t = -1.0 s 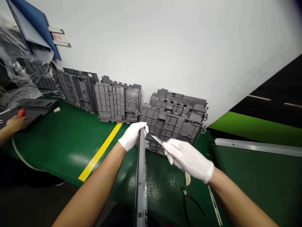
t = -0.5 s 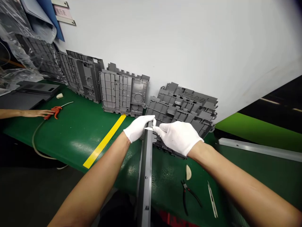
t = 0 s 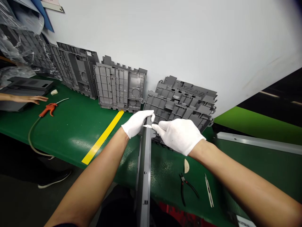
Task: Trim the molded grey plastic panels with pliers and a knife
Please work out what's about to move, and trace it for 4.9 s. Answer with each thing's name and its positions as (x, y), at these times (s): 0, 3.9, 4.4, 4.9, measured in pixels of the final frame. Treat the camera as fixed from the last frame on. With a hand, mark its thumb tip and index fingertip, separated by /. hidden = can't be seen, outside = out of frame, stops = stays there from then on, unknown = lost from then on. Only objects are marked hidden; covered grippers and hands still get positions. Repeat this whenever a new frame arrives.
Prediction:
grey molded plastic panel: (144, 173) (155, 149) (157, 159) (159, 167)
slim metal trimming knife: (151, 127) hidden (232, 190) (187, 132)
left hand: (155, 110)/(153, 122) (162, 221)/outside unknown

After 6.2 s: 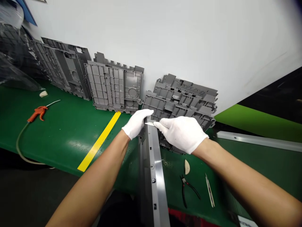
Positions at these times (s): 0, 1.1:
right hand: (155, 124)/(166, 131) (158, 130)/(170, 135)

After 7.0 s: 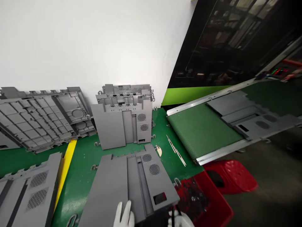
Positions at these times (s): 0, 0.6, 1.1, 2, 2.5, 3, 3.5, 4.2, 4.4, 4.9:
grey molded plastic panel with two round vents: hidden hidden (140, 179) (147, 172) (147, 172) (146, 173) stops
cutting pliers with black and red handles: hidden hidden (188, 204) (178, 200) (176, 197) (177, 195) (176, 194) (189, 185) (170, 163) (163, 158)

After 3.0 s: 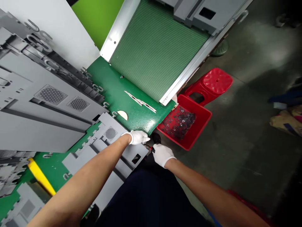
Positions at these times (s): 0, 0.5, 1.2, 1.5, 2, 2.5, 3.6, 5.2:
cutting pliers with black and red handles: (151, 148) (150, 147) (156, 136) (131, 128) (125, 127) (125, 126) (122, 125) (161, 137)
left hand: (150, 139)/(144, 143) (149, 139)/(144, 141) (113, 112)/(112, 116) (120, 115)/(117, 119) (124, 116)/(117, 121) (125, 116)/(118, 121) (122, 116)/(115, 122) unknown
right hand: (154, 152)/(155, 151) (153, 150)/(155, 150) (155, 137)/(157, 144) (130, 128)/(135, 134) (123, 127)/(129, 132) (123, 126)/(128, 131) (119, 125)/(127, 131) (161, 138)/(162, 147)

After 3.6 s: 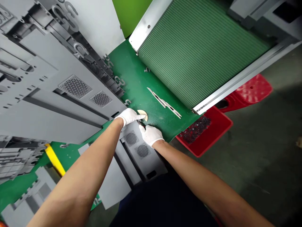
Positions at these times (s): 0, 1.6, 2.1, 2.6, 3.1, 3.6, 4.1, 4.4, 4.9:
grey molded plastic panel with two round vents: (124, 163) hidden (117, 170) (122, 166) (126, 161) stops
cutting pliers with black and red handles: (143, 125) (184, 145) (177, 141) (176, 151) (171, 152) stops
right hand: (141, 126)/(146, 131) (184, 147)/(184, 156) (178, 142)/(179, 150) (175, 153)/(179, 158) (170, 154)/(173, 156) (168, 152)/(171, 154) (167, 152)/(171, 155) stops

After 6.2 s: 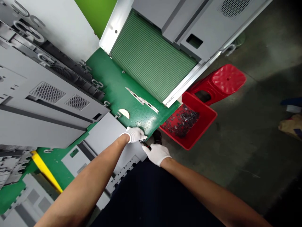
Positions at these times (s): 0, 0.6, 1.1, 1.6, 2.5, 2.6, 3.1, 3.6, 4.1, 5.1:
cutting pliers with black and red handles: (147, 146) (147, 143) (146, 143) (158, 142) (138, 134) (134, 131) (130, 127) (127, 129) (127, 130) (125, 129)
right hand: (144, 146)/(151, 151) (143, 145)/(152, 148) (143, 144)/(151, 148) (159, 143)/(160, 153) (136, 133)/(141, 141) (133, 130)/(139, 139) (127, 128)/(135, 136) (125, 130)/(132, 137) stops

